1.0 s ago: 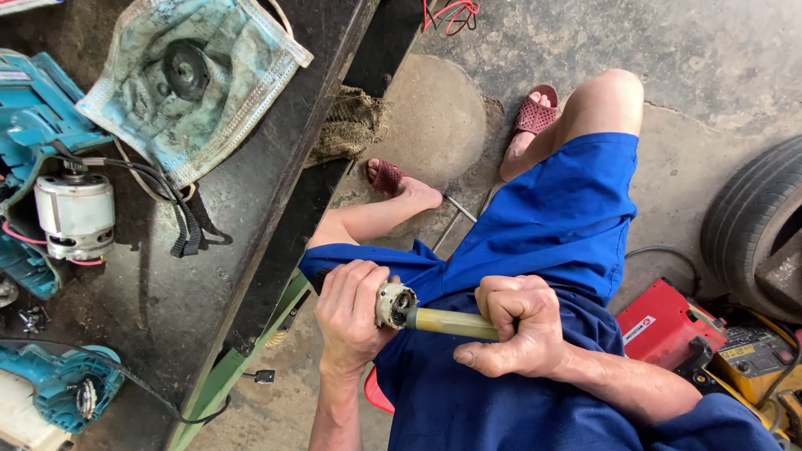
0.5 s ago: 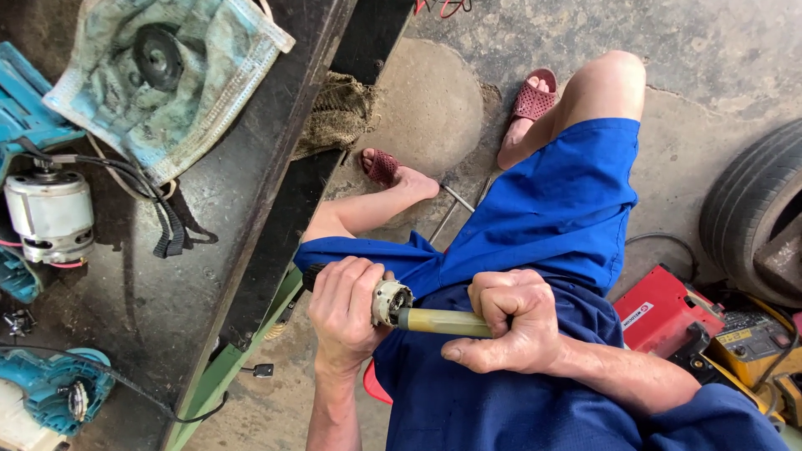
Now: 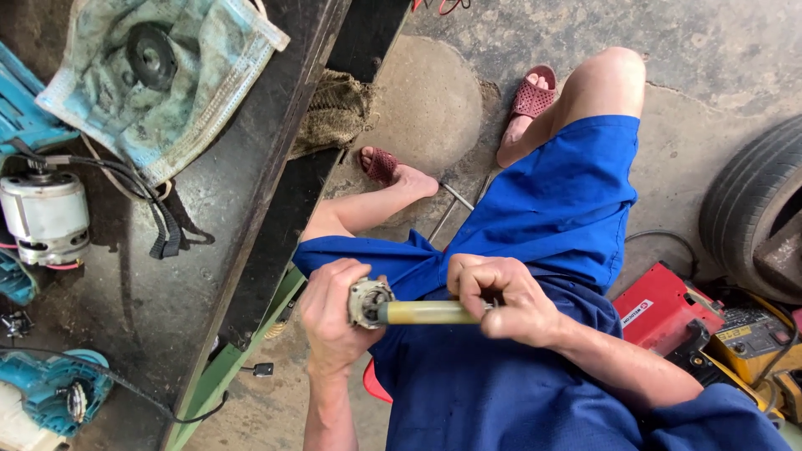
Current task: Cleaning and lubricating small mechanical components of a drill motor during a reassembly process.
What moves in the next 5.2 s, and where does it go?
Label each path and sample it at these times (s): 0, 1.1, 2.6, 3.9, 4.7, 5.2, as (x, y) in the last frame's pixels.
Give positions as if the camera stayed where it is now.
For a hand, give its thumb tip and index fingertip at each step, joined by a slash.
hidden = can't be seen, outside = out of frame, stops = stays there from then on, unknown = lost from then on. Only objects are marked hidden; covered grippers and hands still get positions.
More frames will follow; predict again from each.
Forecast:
white drill gearbox with black chuck: (363, 302) (349, 297) (360, 318) (354, 322) (301, 308) (310, 294)
yellowish grease syringe: (432, 312) (423, 312) (400, 275) (394, 280) (354, 270) (366, 265)
left hand: (383, 279)/(367, 269) (362, 266)/(351, 261) (398, 315)/(382, 303) (397, 315)/(380, 304) (332, 308)/(319, 287) (352, 300)/(344, 277)
right hand: (481, 329)/(486, 316) (488, 352)/(472, 330) (453, 297)/(461, 276) (459, 304)/(458, 308) (471, 317)/(478, 301) (456, 338)/(407, 278)

